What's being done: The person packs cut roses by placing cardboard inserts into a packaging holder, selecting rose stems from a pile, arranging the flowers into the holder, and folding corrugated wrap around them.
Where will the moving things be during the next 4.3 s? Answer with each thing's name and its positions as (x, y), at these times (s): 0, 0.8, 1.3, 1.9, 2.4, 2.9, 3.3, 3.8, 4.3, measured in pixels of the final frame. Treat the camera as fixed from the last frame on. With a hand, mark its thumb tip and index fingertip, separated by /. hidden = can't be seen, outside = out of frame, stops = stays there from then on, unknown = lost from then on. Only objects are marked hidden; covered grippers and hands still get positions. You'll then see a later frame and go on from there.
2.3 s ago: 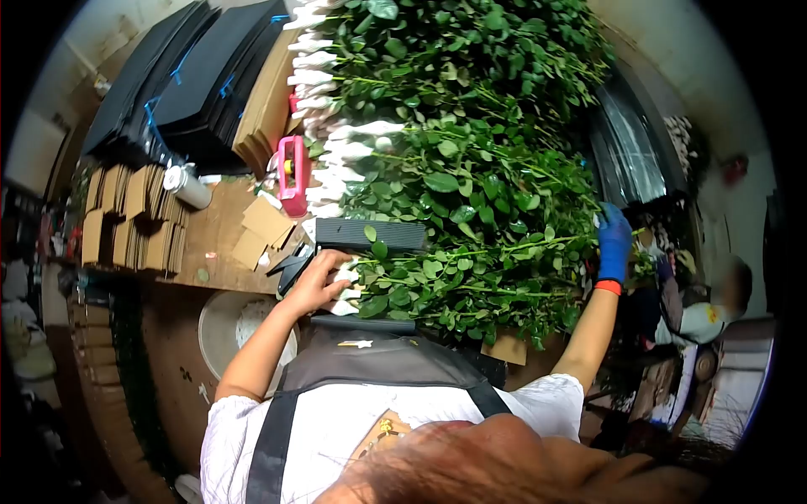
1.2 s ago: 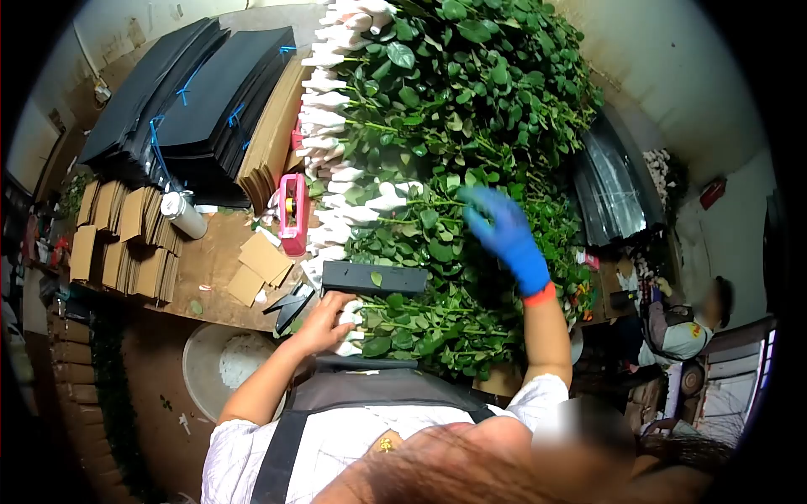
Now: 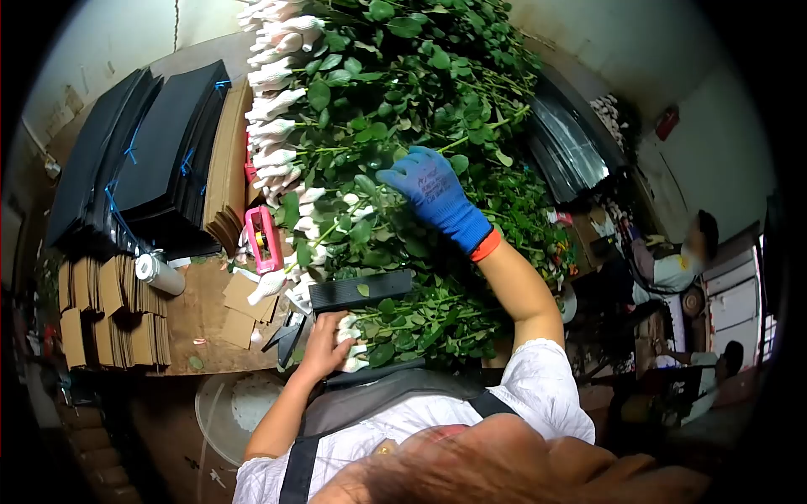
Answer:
long-stemmed rose: (388, 195) (430, 329) (437, 315) (458, 331) (454, 325) (514, 312) (473, 243) (455, 226) (455, 226)
long-stemmed rose: hidden hidden hidden (440, 313) (440, 313) (485, 290) (460, 230) (429, 214) (429, 214)
left hand: (351, 341)/(344, 314) (351, 338)/(345, 311) (350, 340)/(345, 313) (352, 341)/(350, 315) (355, 347)/(352, 320) (348, 343)/(349, 334) (349, 342)/(349, 332) (348, 340)/(332, 310) (350, 340)/(348, 316)
right hand: (404, 179)/(386, 176) (444, 319)/(437, 309) (467, 308)/(459, 296) (480, 326)/(475, 302) (474, 326)/(469, 308) (535, 311)/(540, 286) (515, 252)/(512, 232) (455, 303)/(444, 294) (444, 308)/(441, 301)

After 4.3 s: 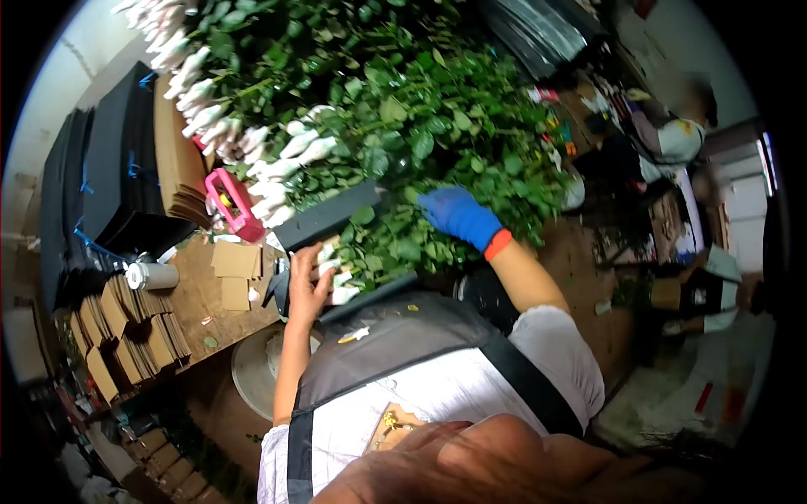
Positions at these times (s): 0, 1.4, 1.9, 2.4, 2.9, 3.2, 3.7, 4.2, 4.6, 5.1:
long-stemmed rose: hidden (296, 2) (323, 47) (421, 207) (395, 219) (392, 220) (383, 221) (399, 221) (392, 225) (375, 232)
long-stemmed rose: hidden hidden hidden hidden hidden hidden hidden (399, 235) (397, 242) (378, 252)
white mesh bud sleeve: hidden (166, 60) (202, 113) (326, 257) (320, 252) (320, 251) (309, 254) (300, 272) (285, 291) (281, 311)
white mesh bud sleeve: hidden hidden hidden hidden hidden hidden (320, 271) (320, 271) (305, 278) (288, 336)
left hand: (331, 271)/(321, 246) (326, 257)/(320, 247) (325, 257)/(320, 247) (330, 264)/(319, 246) (323, 262)/(310, 245) (324, 259)/(308, 249) (297, 263)/(300, 273) (306, 261)/(310, 273) (297, 281)/(291, 290) (293, 299)/(286, 310)
right hand: (426, 211)/(421, 204) outside (466, 31)/(446, 11) (489, 172)/(476, 154) (345, 234)/(346, 223) (342, 245)/(345, 231) (342, 238)/(348, 228) (343, 244)/(345, 230) (345, 258)/(343, 231) (344, 270)/(337, 242)

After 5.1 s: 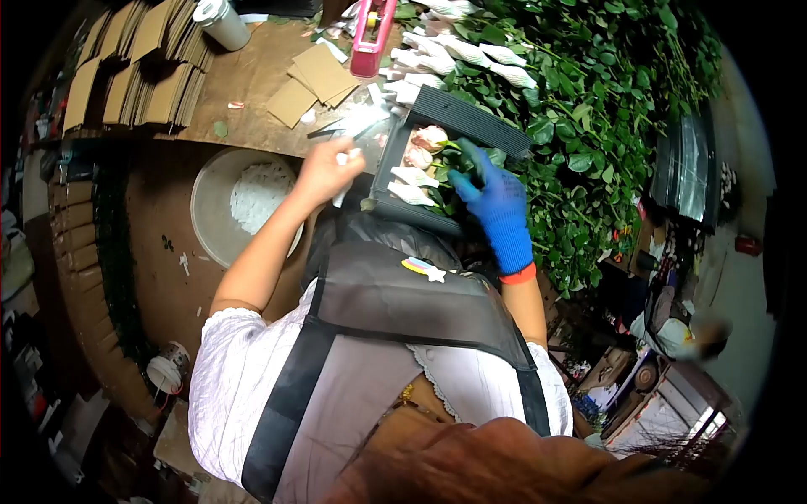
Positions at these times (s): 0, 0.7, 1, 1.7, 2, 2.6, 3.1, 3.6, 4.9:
long-stemmed rose: (499, 199) (499, 199) (499, 199) (499, 199) (499, 199) (499, 199) (495, 202) (509, 214) (493, 207)
white mesh bud sleeve: (343, 159) (325, 151) hidden hidden hidden hidden hidden hidden hidden
white mesh bud sleeve: (340, 192) (326, 192) (347, 217) (231, 234) hidden hidden hidden hidden hidden
white mesh bud sleeve: (414, 176) (340, 174) (384, 178) hidden hidden hidden hidden hidden hidden
white mesh bud sleeve: (411, 194) (411, 194) (410, 194) (239, 221) hidden hidden hidden hidden hidden
left hand: (367, 158)/(348, 163) (354, 156)/(348, 162) (399, 197)/(387, 189) (327, 200)/(324, 179) (389, 186)/(408, 137) unknown
right hand: (447, 182)/(460, 153) (441, 195)/(450, 185) (432, 204)/(442, 196) (429, 200)/(436, 193) (435, 204)/(435, 197) (434, 190)/(436, 182) (431, 177)/(439, 162) (434, 197)/(439, 177) (431, 176)/(440, 171)

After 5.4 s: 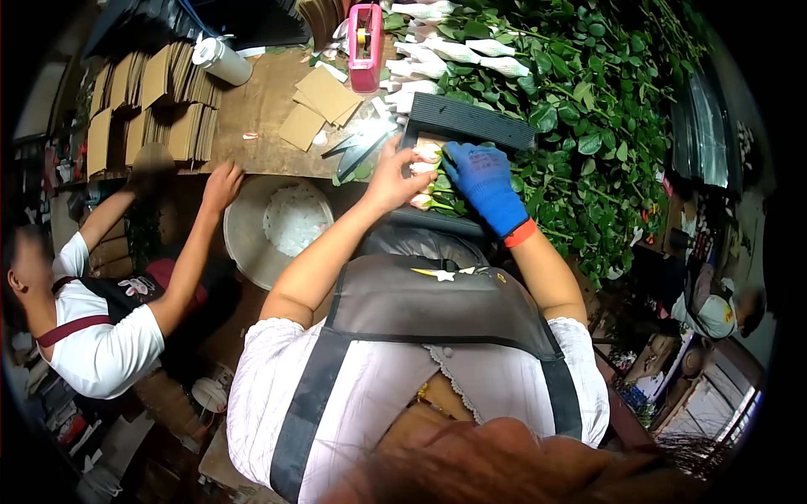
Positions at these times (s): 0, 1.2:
long-stemmed rose: (517, 186) (537, 183)
right hand: (447, 163)/(453, 152) (543, 178)/(547, 172)

